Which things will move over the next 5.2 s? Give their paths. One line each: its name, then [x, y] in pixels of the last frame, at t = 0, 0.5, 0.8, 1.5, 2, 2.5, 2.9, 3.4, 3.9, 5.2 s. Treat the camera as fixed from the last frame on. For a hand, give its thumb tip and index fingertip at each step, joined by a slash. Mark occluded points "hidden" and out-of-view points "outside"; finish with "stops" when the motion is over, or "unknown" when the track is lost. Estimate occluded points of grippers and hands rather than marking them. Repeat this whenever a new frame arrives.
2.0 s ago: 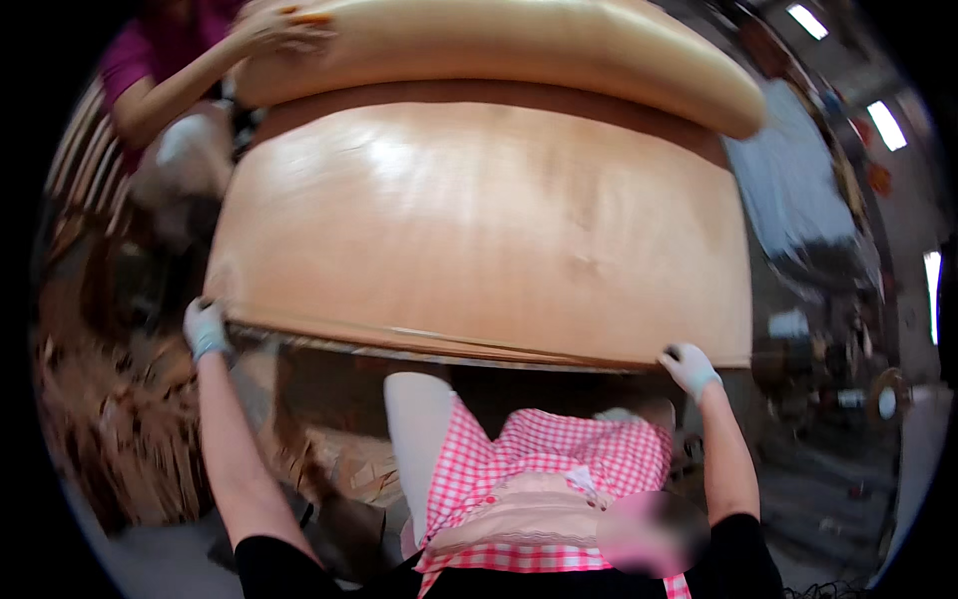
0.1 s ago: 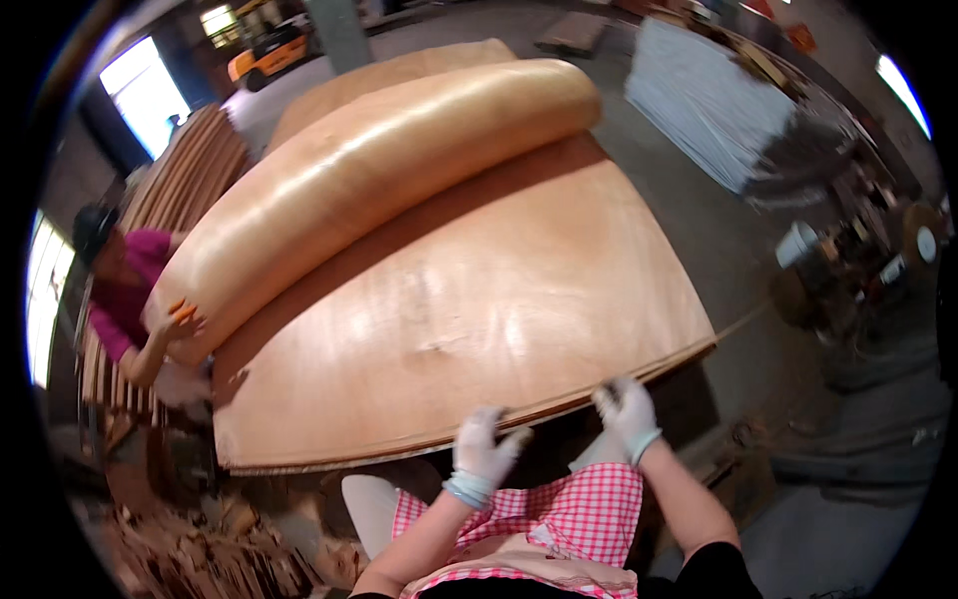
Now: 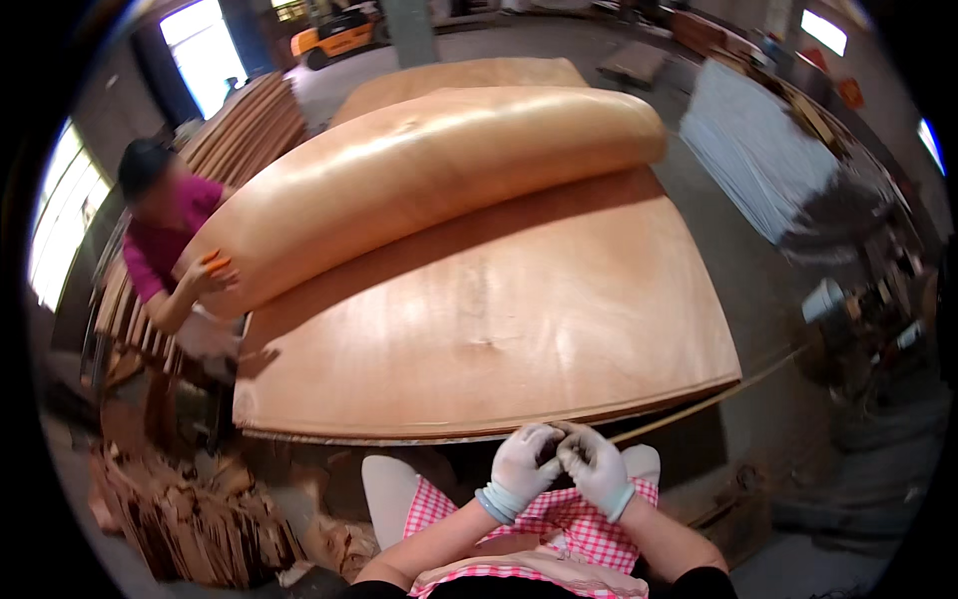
thin brown veneer tape: [636, 430] [549, 467] [491, 452] [370, 429] [392, 426] [441, 429] [552, 414] [621, 403] [598, 406] [486, 458]
left hand: [560, 456]/[555, 436] [509, 466]/[510, 462] [454, 447]/[454, 447] [257, 421]/[253, 421] [264, 416]/[262, 415] [264, 404]/[238, 401] [526, 422]/[496, 374] [497, 425]/[471, 372] [503, 421]/[478, 376] [468, 457]/[465, 450]
right hand: [565, 450]/[564, 444] [496, 469]/[494, 444] [528, 459]/[531, 454] [583, 405]/[590, 406] [580, 413]/[594, 410] [574, 418]/[592, 415] [560, 416]/[570, 413] [726, 378]/[724, 375] [719, 377]/[722, 379] [503, 466]/[504, 455]

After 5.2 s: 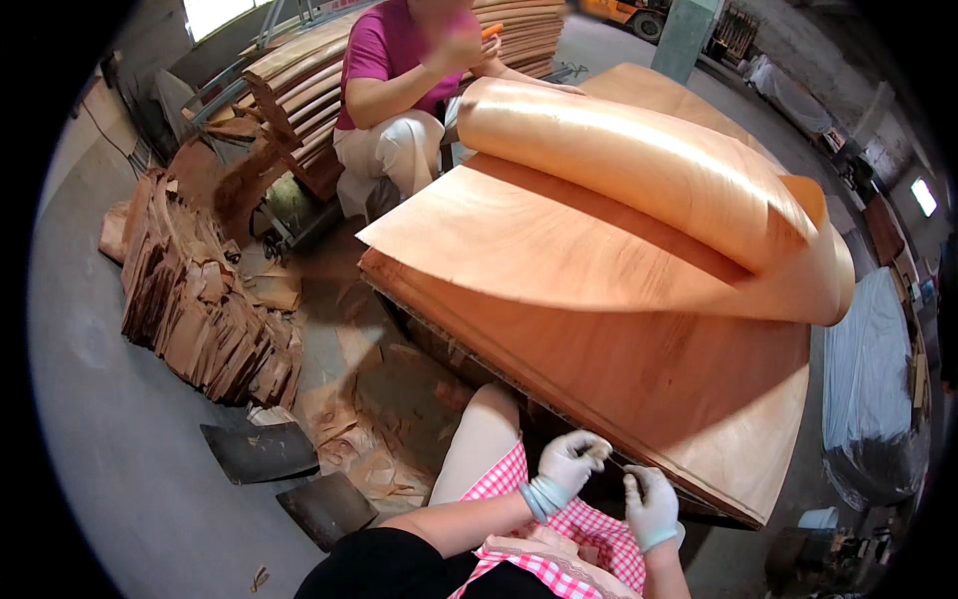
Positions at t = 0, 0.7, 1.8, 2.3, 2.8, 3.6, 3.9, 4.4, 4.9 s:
thin brown veneer tape: [618, 464] [514, 362] [654, 459] [698, 484] [674, 469] [612, 470] [570, 420] [522, 376] [512, 355]
left hand: [601, 453]/[605, 446] [389, 262]/[382, 264] [633, 437]/[637, 382] [617, 434]/[624, 375] [631, 439]/[632, 399] [593, 461]/[594, 458] [467, 343]/[465, 338] [392, 279]/[385, 281] [387, 261]/[381, 262]
right hand: [633, 480]/[634, 471] [680, 474]/[684, 480] [664, 464]/[670, 468] [753, 518]/[752, 516] [748, 509]/[745, 513] [628, 485]/[629, 481] [700, 509]/[699, 510] [694, 488]/[694, 497] [674, 463]/[677, 471]

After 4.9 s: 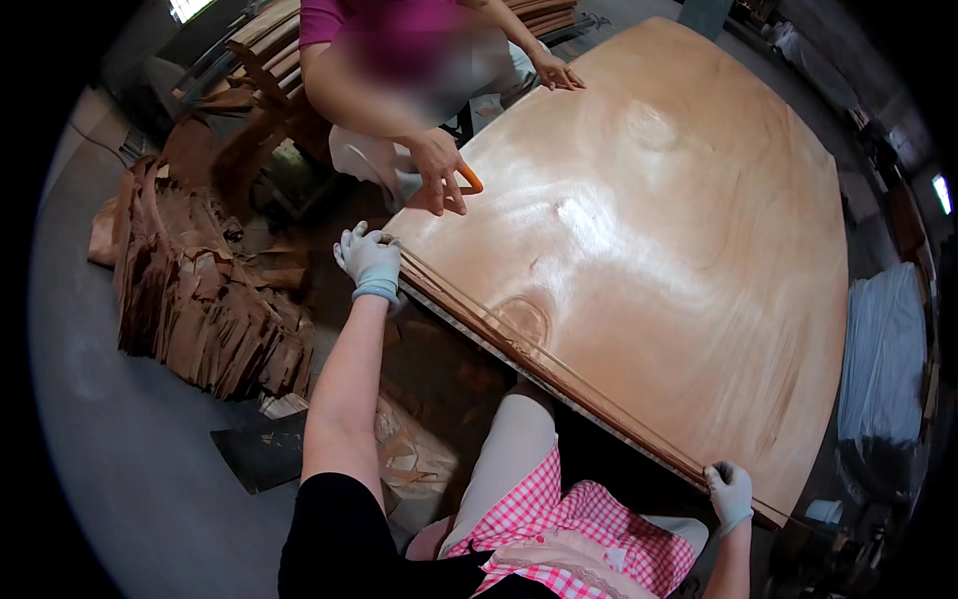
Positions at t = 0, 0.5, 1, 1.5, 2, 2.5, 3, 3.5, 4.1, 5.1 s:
thin brown veneer tape: [546, 355] [546, 356] [556, 360] [588, 388] [692, 454] [715, 469] [746, 492] [756, 499] [780, 543] [789, 562]
left hand: [397, 242]/[389, 243] [395, 246]/[387, 245] [391, 244]/[349, 235] [376, 237]/[336, 236] [640, 419]/[650, 364] [639, 419]/[651, 360] [708, 471]/[730, 427] [701, 462]/[718, 424] [705, 460]/[719, 425] [710, 462]/[723, 429]
right hand: [709, 470]/[709, 478] [702, 466]/[704, 471] [694, 465]/[698, 468] [687, 466]/[693, 475] [680, 456]/[684, 461] [723, 485]/[726, 486] [723, 480]/[724, 479] [768, 516]/[769, 512] [766, 521]/[761, 521] [770, 515]/[786, 511]

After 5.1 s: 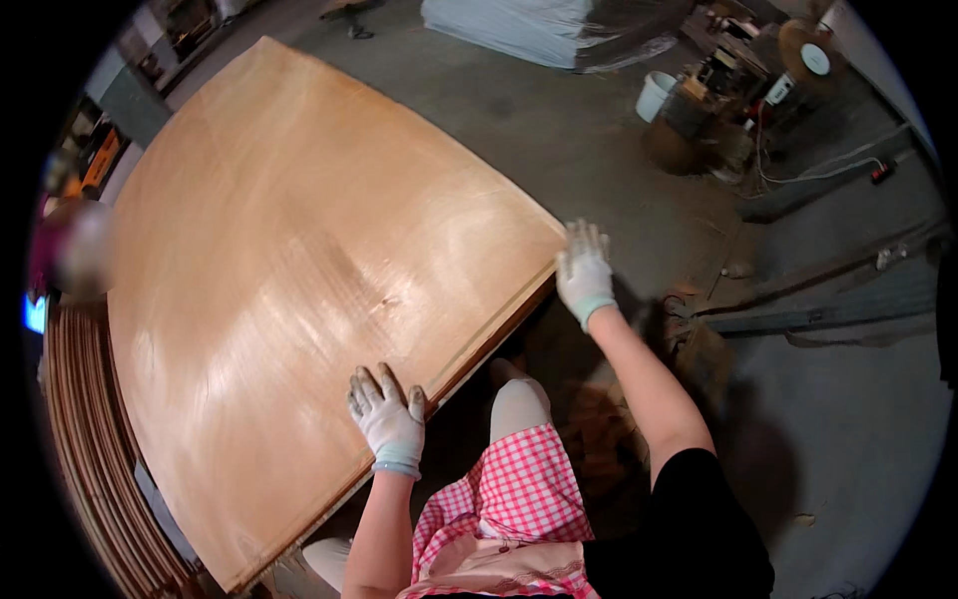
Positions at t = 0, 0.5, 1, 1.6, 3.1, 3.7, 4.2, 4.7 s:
left hand: [413, 390]/[376, 367] [411, 389]/[368, 369] [337, 438]/[301, 434] [257, 528]/[245, 540] [245, 576]/[252, 594] [243, 537]/[232, 542] [345, 445]/[310, 432] [329, 457]/[295, 443]
right hand: [557, 259]/[564, 226] [452, 304]/[450, 265] [397, 394]/[379, 356] [408, 373]/[388, 339] [418, 366]/[394, 335] [415, 377]/[395, 343] [390, 398]/[377, 360] [427, 318]/[430, 280]

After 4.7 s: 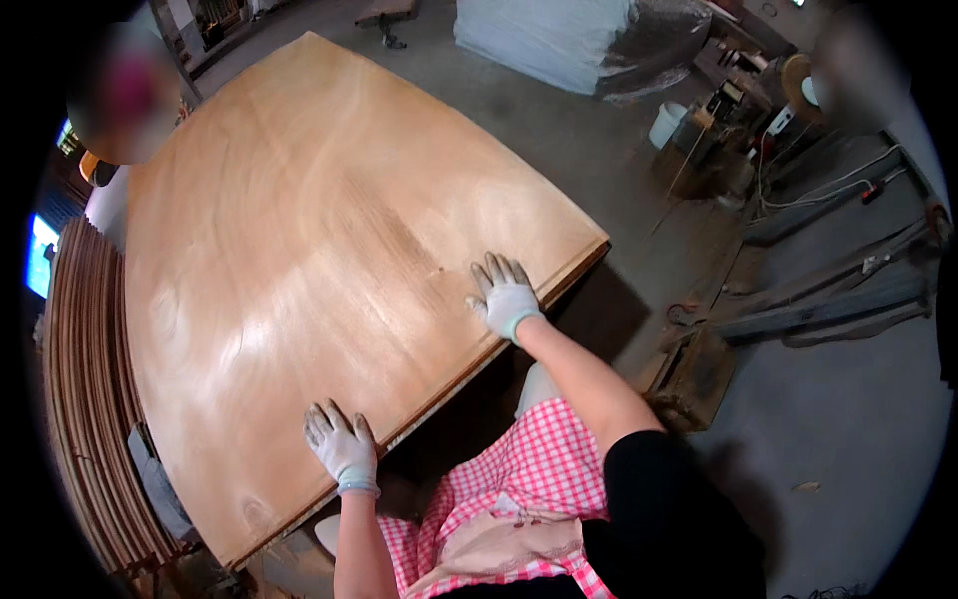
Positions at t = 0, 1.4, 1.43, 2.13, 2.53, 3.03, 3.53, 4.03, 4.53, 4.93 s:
large wood veneer sheets: [307, 247] [307, 247] [307, 247] [307, 247] [307, 247] [307, 247] [307, 247] [307, 247] [307, 247] [144, 438]
left hand: [360, 416]/[326, 399] [374, 401]/[340, 387] [375, 402]/[340, 388] [284, 489]/[262, 495] unknown
right hand: [477, 292]/[482, 259] [442, 335]/[435, 299] [430, 353]/[422, 317] [411, 393]/[400, 362] [423, 405]/[413, 374] [338, 425]/[321, 399] [283, 474]/[264, 454] [268, 509]/[249, 495] [240, 506]/[228, 494] [209, 500]/[200, 508]

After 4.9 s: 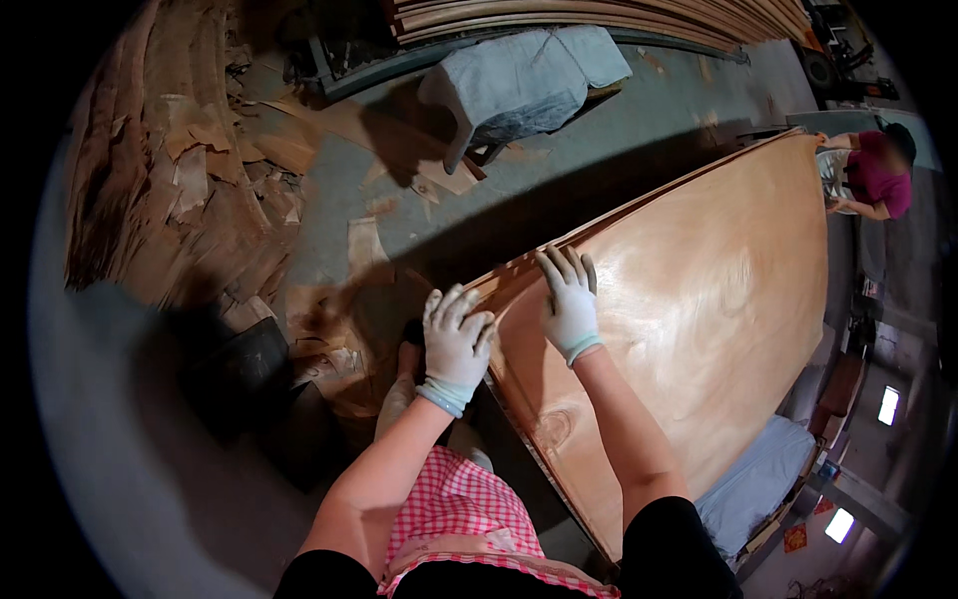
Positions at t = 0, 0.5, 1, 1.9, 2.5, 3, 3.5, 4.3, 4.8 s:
large wood veneer sheets: [696, 307] [704, 304] [697, 355] [673, 335] [683, 334] stops
left hand: [490, 326]/[485, 317] [512, 364]/[493, 348] [551, 393]/[530, 407] [479, 344]/[477, 357] [489, 317]/[466, 294] [500, 350]/[499, 317] [507, 363]/[509, 334] [512, 356]/[494, 312] [482, 334]/[479, 305]
right hand: [554, 294]/[540, 255] [568, 305]/[553, 289] [546, 465]/[504, 456] [577, 493]/[570, 485] stops

